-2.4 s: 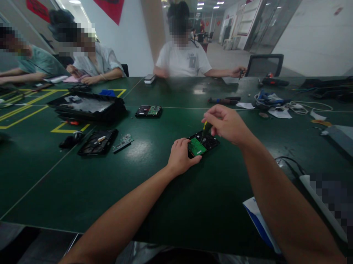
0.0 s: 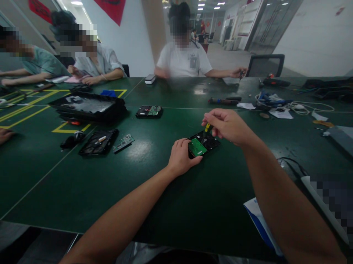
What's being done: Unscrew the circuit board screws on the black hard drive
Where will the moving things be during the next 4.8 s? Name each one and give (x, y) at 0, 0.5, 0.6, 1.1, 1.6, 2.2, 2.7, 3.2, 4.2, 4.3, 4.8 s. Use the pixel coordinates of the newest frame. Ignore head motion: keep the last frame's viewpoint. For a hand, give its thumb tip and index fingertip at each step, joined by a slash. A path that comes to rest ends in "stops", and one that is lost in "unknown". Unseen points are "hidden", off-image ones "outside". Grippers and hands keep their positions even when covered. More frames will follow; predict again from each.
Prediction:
right hand: (204, 115)/(204, 122) (205, 116)/(208, 121) (205, 114)/(205, 120) (205, 116)/(208, 120) (205, 117)/(209, 120) (204, 118)/(209, 120) (204, 117)/(207, 120) (202, 117)/(200, 120) (203, 119)/(207, 119) (203, 119)/(207, 119) (203, 122)/(204, 114)

